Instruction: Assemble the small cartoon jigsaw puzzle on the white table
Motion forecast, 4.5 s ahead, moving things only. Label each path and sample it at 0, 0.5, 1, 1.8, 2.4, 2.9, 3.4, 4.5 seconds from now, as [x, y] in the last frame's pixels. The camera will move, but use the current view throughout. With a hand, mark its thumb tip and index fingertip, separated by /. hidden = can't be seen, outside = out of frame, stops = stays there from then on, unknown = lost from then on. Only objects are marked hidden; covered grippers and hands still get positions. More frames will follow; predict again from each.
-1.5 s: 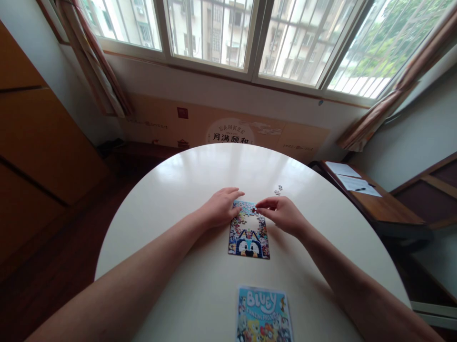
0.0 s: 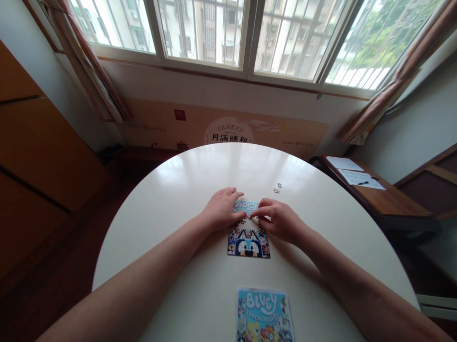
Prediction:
small jigsaw piece: [295, 215] [295, 215] [295, 215] [295, 215] [295, 215] [299, 215] [302, 221] [248, 218]
left hand: [245, 214]/[243, 195] [232, 198]/[241, 196] [228, 208]/[247, 216] [235, 214]/[252, 218] [236, 213]/[252, 219] [238, 212]/[254, 214] [240, 204]/[252, 204] [236, 214]/[247, 220]
right hand: [261, 218]/[250, 219] [276, 201]/[266, 199] [310, 186]/[304, 183] [306, 187]/[299, 185] [298, 193]/[293, 192] [300, 217]/[298, 214] [305, 227]/[304, 222] [253, 219]/[249, 219]

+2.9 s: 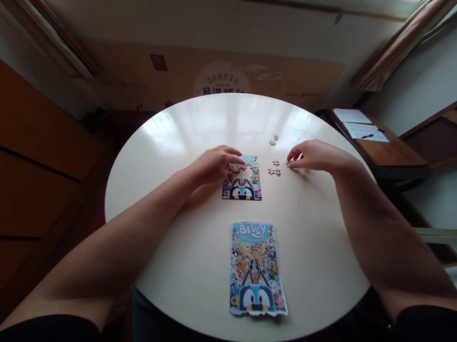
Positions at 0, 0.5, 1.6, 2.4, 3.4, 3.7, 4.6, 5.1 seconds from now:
small jigsaw piece: [289, 164] [292, 169] [238, 168] [237, 170] [238, 170] hidden hidden hidden
small jigsaw piece: [276, 138] [276, 138] hidden hidden hidden hidden [278, 138] [283, 144]
left hand: [228, 164]/[245, 165] [229, 156]/[242, 154] [226, 166]/[238, 171] [227, 166]/[238, 171] [224, 162]/[238, 171] [225, 164]/[238, 173] [223, 155]/[237, 159] [223, 154]/[236, 159]
right hand: [291, 166]/[289, 164] [294, 174]/[293, 171] [242, 169]/[239, 169] [241, 171]/[239, 173] [302, 134]/[296, 131] [297, 139]/[291, 136] [282, 143]/[278, 137] [286, 144]/[283, 145]

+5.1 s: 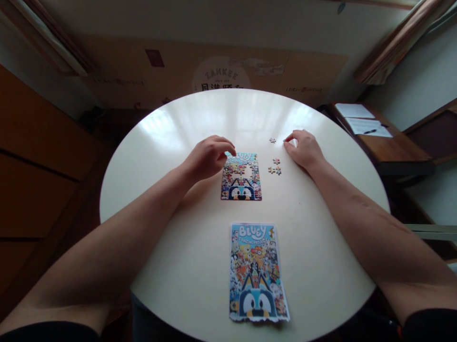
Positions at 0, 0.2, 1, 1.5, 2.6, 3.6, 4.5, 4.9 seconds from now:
small jigsaw piece: [283, 142] [283, 142] [282, 142] [278, 144] [243, 167] hidden hidden hidden
small jigsaw piece: [273, 141] [273, 141] [273, 141] [273, 141] [273, 141] [273, 141] [277, 143] [292, 150]
left hand: [221, 154]/[235, 158] [221, 153]/[234, 156] [221, 151]/[232, 155] [226, 154]/[234, 158] [236, 171]/[240, 156] [233, 160]/[240, 153] [243, 168]/[242, 151] [233, 146]/[236, 138]
right hand: [286, 142]/[284, 143] [286, 143]/[284, 143] [286, 143]/[285, 144] [279, 148]/[279, 149] [247, 170]/[243, 171] [262, 155]/[250, 158] [279, 146]/[275, 142] [293, 155]/[290, 152]

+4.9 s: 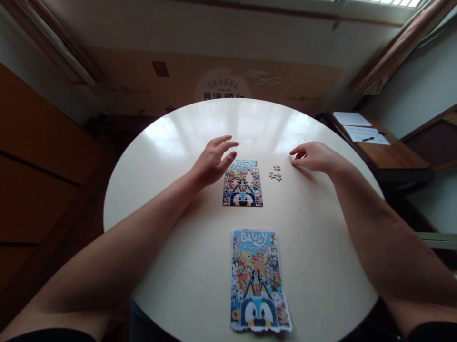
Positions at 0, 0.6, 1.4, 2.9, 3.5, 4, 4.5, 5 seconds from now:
small jigsaw piece: [292, 158] [295, 167] [293, 171] [251, 158] [248, 160] [250, 173] [251, 162] [245, 167]
left hand: [235, 154]/[239, 146] [228, 148]/[234, 145] [227, 148]/[233, 146] [248, 165]/[249, 161] [245, 166]/[248, 162] [248, 174]/[251, 169] [249, 164]/[249, 167] [247, 167]/[245, 173]
right hand: [293, 162]/[290, 159] [296, 169]/[294, 168] [299, 177]/[293, 173] [256, 155]/[260, 157] [254, 161]/[252, 156] [254, 172]/[253, 166] [252, 166]/[252, 157] [252, 173]/[246, 174]

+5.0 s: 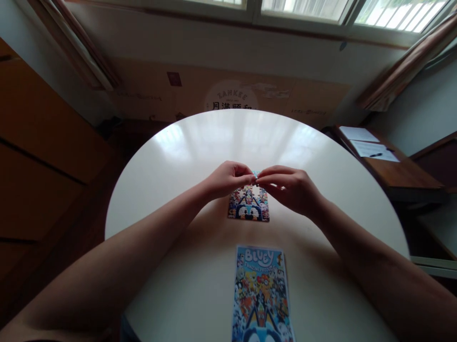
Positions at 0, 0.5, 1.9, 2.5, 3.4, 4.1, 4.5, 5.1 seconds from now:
small jigsaw piece: [256, 180] [256, 193] hidden hidden hidden hidden hidden hidden
small jigsaw piece: [283, 180] [283, 180] [283, 180] [284, 180] [266, 178] [260, 182] [258, 181] [255, 180]
left hand: [257, 179]/[254, 184] [247, 189]/[252, 168] [257, 189]/[253, 165] [260, 188]/[255, 166] [257, 175]/[258, 171] [258, 182]/[256, 186] [258, 186]/[253, 192] [258, 185]/[252, 191]
right hand: [262, 185]/[256, 185] [261, 196]/[255, 199] [292, 178]/[286, 179] [287, 181]/[285, 180] [270, 183]/[265, 179] [261, 185]/[268, 176] [269, 171]/[271, 167] [261, 185]/[256, 185]

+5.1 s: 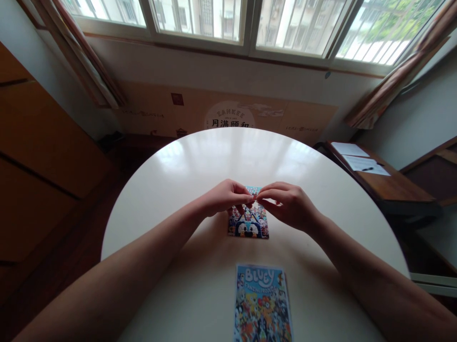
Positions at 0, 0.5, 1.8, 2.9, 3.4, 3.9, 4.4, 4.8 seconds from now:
small jigsaw piece: [255, 197] [243, 208] [240, 208] hidden hidden hidden hidden hidden
left hand: [257, 202]/[252, 208] [235, 200]/[222, 199] [240, 207]/[226, 205] [245, 206]/[229, 204] [252, 201]/[249, 181] [253, 202]/[251, 184] [254, 202]/[250, 183] [251, 189]/[251, 177]
right hand: [261, 202]/[255, 202] [250, 211]/[244, 211] [248, 215]/[240, 214] [293, 180]/[294, 185] [286, 187]/[286, 187] [281, 204]/[280, 204] [279, 207]/[281, 206] [278, 204]/[280, 201]

